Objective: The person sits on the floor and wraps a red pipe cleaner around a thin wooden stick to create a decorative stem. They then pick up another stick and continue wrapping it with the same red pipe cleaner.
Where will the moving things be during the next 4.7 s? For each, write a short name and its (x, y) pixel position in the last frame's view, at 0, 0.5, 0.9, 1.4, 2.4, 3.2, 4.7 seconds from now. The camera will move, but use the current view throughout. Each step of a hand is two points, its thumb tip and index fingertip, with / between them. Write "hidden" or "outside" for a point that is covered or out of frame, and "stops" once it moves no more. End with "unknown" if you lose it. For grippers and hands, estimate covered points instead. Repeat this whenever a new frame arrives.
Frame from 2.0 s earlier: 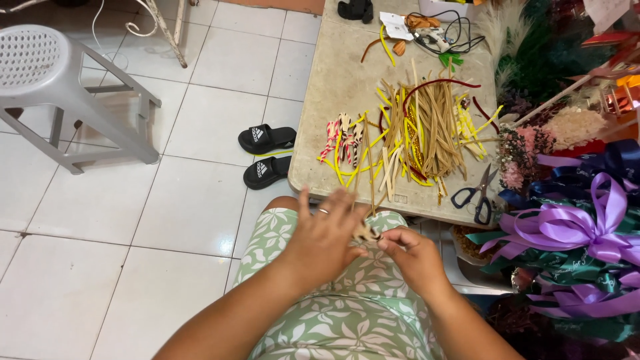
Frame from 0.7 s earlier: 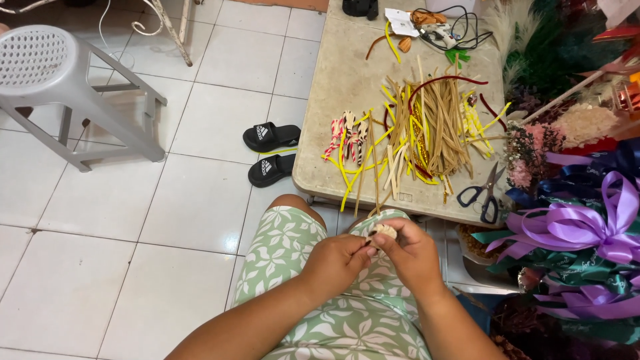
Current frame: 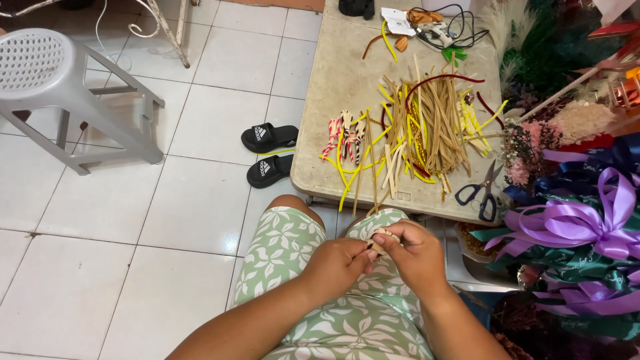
cream and dark striped pipe cleaner figure: (381, 239) (385, 238) (380, 239) (356, 215) (350, 236) (335, 199) (359, 135)
left hand: (373, 251)/(366, 270) (375, 248)/(368, 261) (378, 252)/(374, 263) (363, 223)/(369, 233) (354, 217)/(366, 232) (321, 191)/(307, 171) (338, 250)/(343, 246)
right hand: (377, 236)/(379, 239) (378, 230)/(379, 237) (385, 222)/(387, 233) (360, 235)/(357, 242) (349, 258)/(352, 269) (347, 235)/(343, 230) (424, 170)/(419, 171)

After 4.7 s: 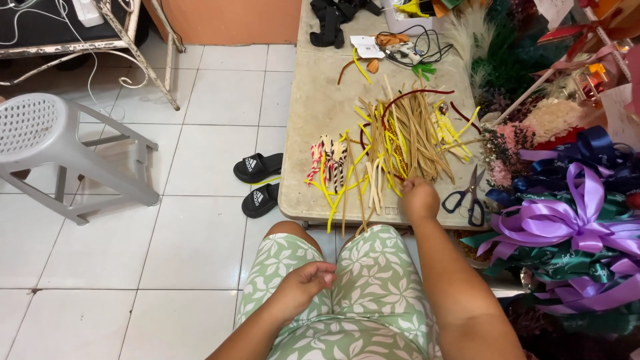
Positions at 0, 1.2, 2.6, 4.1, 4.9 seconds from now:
dark red pipe cleaner: hidden (429, 132) (387, 174) (339, 255) (343, 260)
left hand: (330, 275)/(336, 269) (336, 282)/(340, 278) (335, 285)/(339, 279) (337, 268)/(349, 276) (347, 254)/(361, 266)
right hand: (409, 184)/(405, 185) (450, 150)/(444, 151) (436, 211)/(423, 207) (372, 281)/(368, 255) (370, 262)/(358, 233)

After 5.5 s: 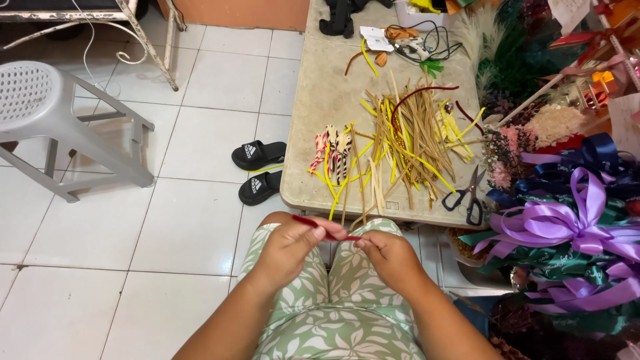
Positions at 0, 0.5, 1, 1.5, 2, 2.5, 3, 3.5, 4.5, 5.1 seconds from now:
dark red pipe cleaner: (325, 231) (317, 225) (309, 224) (292, 235) (298, 238) (308, 240) (303, 240) (301, 241) (306, 242) (239, 221)
cream pipe cleaner: hidden hidden hidden hidden hidden hidden hidden hidden (399, 129) (408, 144)
left hand: (323, 229)/(340, 230) (280, 209)/(296, 207) (263, 207)/(279, 202) (259, 206)/(277, 200) (269, 211)/(286, 208) (280, 215)/(297, 213) (276, 217)/(292, 214) (273, 217)/(290, 215) (277, 219)/(294, 216) (243, 220)/(257, 199)
right hand: (360, 242)/(355, 247) (385, 249)/(381, 252) (389, 253)/(387, 263) (375, 229)/(382, 203) (349, 192)/(364, 174) (403, 194)/(402, 181) (397, 183)/(401, 173) (402, 171)/(404, 175) (434, 143)/(437, 139) (438, 178)/(441, 175)

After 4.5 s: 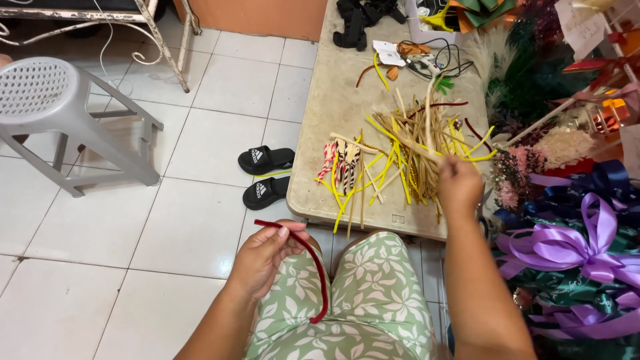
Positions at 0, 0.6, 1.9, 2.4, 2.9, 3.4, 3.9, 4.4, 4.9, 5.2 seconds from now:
dark red pipe cleaner: (313, 255) (250, 231) (369, 269) (372, 274) (369, 274) (370, 289) (373, 286) (375, 284) (325, 294) (377, 291)
cream pipe cleaner: (410, 145) (418, 161) (387, 268) (384, 273) (324, 273) (373, 286) (374, 281) (376, 279) (305, 279) (375, 292)
left hand: (286, 230)/(302, 227) (255, 231)/(270, 210) (364, 274)/(369, 275) (363, 276)/(363, 278) (363, 277)/(362, 273) (361, 285)/(364, 289) (366, 285)/(364, 286) (365, 285)/(365, 282) (369, 286)/(368, 288) (370, 292)/(368, 299)
right hand: (444, 161)/(447, 157) (447, 196)/(450, 193) (380, 271)/(382, 262) (378, 275)/(386, 253) (379, 276)/(380, 269) (379, 291)/(384, 291) (381, 290)/(386, 276) (383, 282)/(381, 270) (380, 288)/(378, 288) (390, 301)/(377, 292)

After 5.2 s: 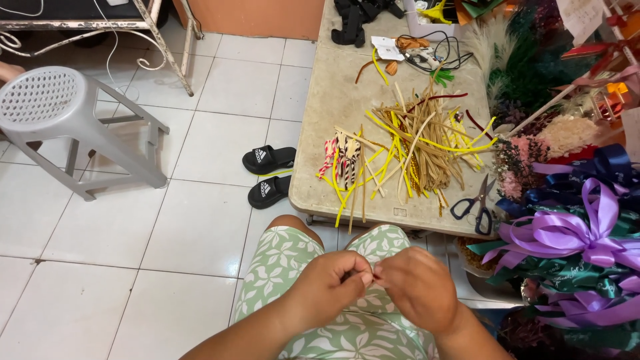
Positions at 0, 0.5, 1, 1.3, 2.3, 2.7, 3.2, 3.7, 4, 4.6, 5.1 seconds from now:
dark red pipe cleaner: (374, 276) (319, 277) (324, 294) (345, 301) (347, 317) (384, 282) (368, 239) (359, 237) (384, 287) (373, 269) (354, 232)
cream pipe cleaner: (372, 277) (302, 266) (373, 282) (378, 274) (384, 294) (382, 242) (376, 247) (354, 235) (387, 273) (357, 237) (371, 236)
left hand: (368, 277)/(367, 284) (363, 282)/(369, 283) (364, 287)/(366, 290) (375, 275)/(376, 277) (374, 247)/(387, 253) (378, 241)/(385, 240) (369, 244)/(383, 236) (357, 234)/(362, 235) (368, 257)/(376, 227) (351, 240)/(362, 225) (360, 242)/(356, 247)
right hand: (387, 285)/(374, 276) (388, 277)/(382, 282) (381, 295)/(377, 281) (395, 271)/(389, 265) (388, 253)/(366, 266) (379, 252)/(380, 244) (380, 250)/(381, 251) (369, 250)/(370, 244) (374, 251)/(378, 251) (359, 243)/(361, 244) (365, 250)/(365, 255)

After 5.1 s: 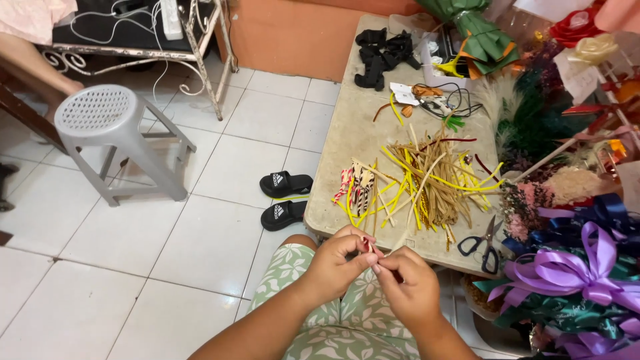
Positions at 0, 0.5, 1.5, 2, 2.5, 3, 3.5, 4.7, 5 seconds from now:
dark red pipe cleaner: (370, 248) (375, 249) (375, 261) (397, 305) (390, 291) (370, 261) (372, 257) (372, 261) (373, 264)
cream pipe cleaner: (385, 253) (378, 257) (373, 257) (396, 315) (385, 300) (367, 257) (368, 252) (373, 269) (376, 273)
left hand: (375, 257)/(371, 262) (381, 256)/(371, 263) (373, 260)/(368, 266) (375, 262)/(381, 258) (373, 286)/(391, 270) (374, 260)/(373, 262) (374, 255)/(367, 260) (373, 256)/(362, 262) (370, 260)/(376, 256)
right hand: (378, 266)/(377, 271) (384, 268)/(384, 269) (382, 279)/(383, 272) (377, 280)/(381, 282) (382, 283)/(385, 290) (380, 276)/(380, 272) (381, 270)/(383, 267) (375, 270)/(375, 266) (376, 271)/(376, 273)

